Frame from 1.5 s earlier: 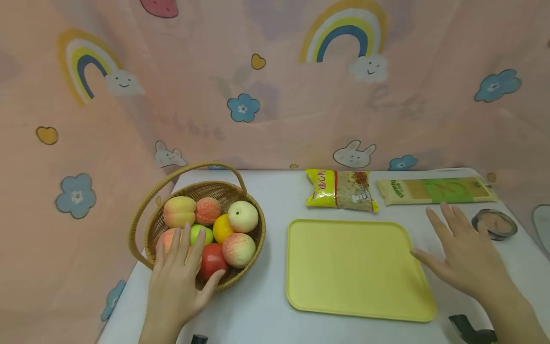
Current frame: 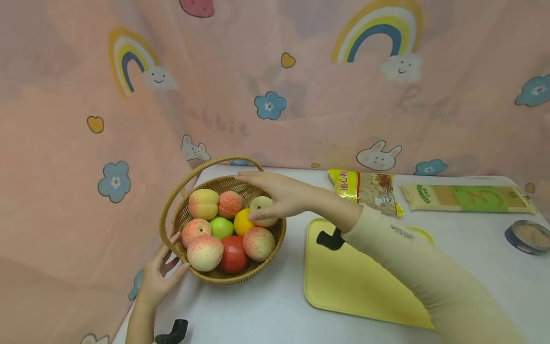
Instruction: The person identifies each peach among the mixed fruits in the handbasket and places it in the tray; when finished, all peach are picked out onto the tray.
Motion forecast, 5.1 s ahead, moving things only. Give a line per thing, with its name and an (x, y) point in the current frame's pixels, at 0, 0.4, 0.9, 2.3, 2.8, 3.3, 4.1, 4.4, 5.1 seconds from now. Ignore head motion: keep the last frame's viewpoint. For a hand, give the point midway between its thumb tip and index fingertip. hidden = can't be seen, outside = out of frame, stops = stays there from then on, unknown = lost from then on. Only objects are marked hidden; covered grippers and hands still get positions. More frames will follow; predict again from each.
yellow peach with red blush: (204, 204) (204, 204) (202, 205) (204, 204) (261, 214) (334, 223) (333, 233) stops
right hand: (250, 197) (219, 194) (209, 204) (214, 203) (268, 211) (340, 220) (340, 230) (338, 215) (268, 196)

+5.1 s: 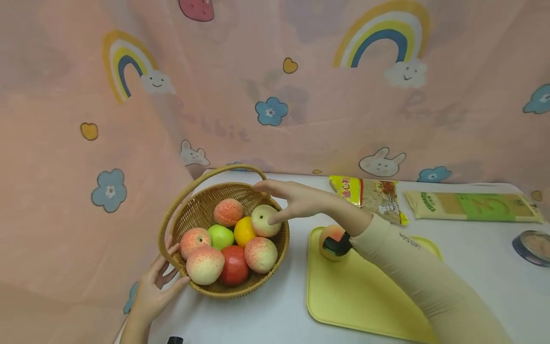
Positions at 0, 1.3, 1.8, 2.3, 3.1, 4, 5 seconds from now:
small pink peach: (228, 212) (224, 214) (224, 214) (225, 212) (225, 214) (243, 215) (375, 232)
right hand: (268, 204) (230, 211) (232, 212) (232, 211) (231, 212) (249, 211) (380, 228)

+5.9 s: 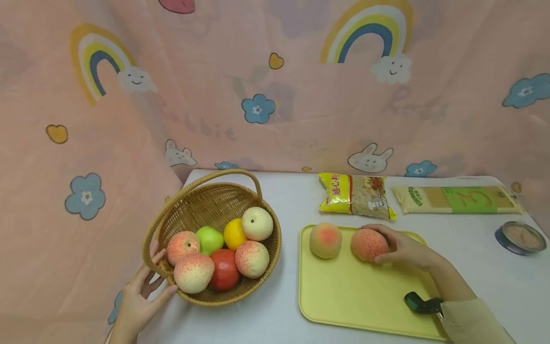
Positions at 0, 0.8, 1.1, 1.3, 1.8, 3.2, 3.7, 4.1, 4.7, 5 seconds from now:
large pink and cream peach: (193, 272) (193, 272) (193, 272) (193, 272) (193, 272) (194, 272) (196, 273) (205, 258) (281, 233) (328, 235)
right hand: (373, 240) (365, 224) (335, 220) (310, 217) (239, 216) (199, 269) (203, 269) (214, 256) (287, 232) (334, 232)

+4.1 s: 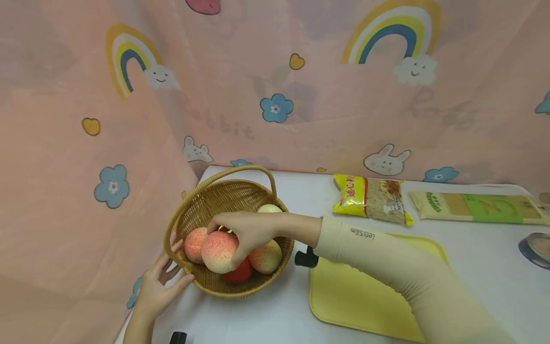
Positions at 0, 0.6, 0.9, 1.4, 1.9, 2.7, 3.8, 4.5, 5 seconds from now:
large pink and cream peach: (221, 251) (297, 231) (344, 236) (421, 241) (432, 252) (435, 257) (439, 260) stops
right hand: (229, 251) (301, 230) (349, 233) (423, 238) (434, 247) (435, 253) (384, 227) (269, 217) (213, 222)

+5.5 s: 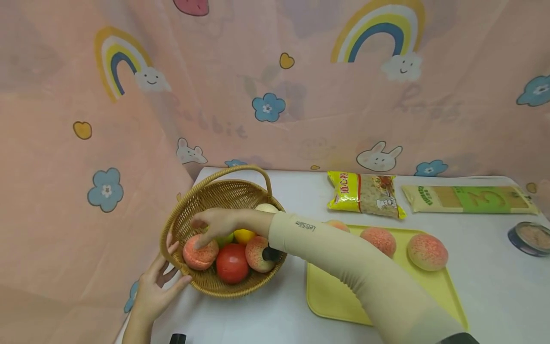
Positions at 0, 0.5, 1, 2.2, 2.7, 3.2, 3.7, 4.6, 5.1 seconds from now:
pink speckled peach: (200, 252) (200, 251) (201, 248) (282, 236) (327, 261) (336, 283) (337, 287) stops
right hand: (201, 235) (203, 243) (206, 246) (287, 234) (333, 256) (341, 279) (342, 285) (336, 252) (294, 235)

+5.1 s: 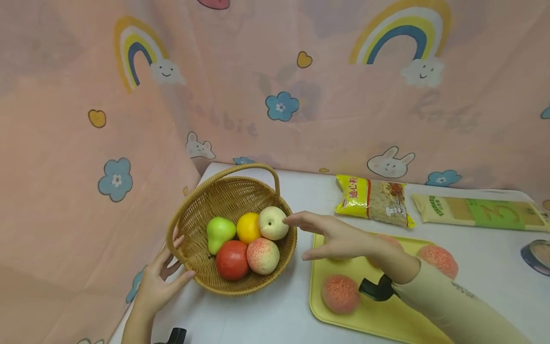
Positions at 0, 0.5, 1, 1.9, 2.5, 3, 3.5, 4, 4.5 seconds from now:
pink and pale green peach: (263, 256) (263, 256) (262, 255) (261, 254) (257, 245) (280, 239) (346, 252) (384, 285) (385, 295)
right hand: (300, 237) (266, 247) (261, 252) (263, 255) (260, 243) (287, 238) (349, 251) (385, 282) (390, 294)

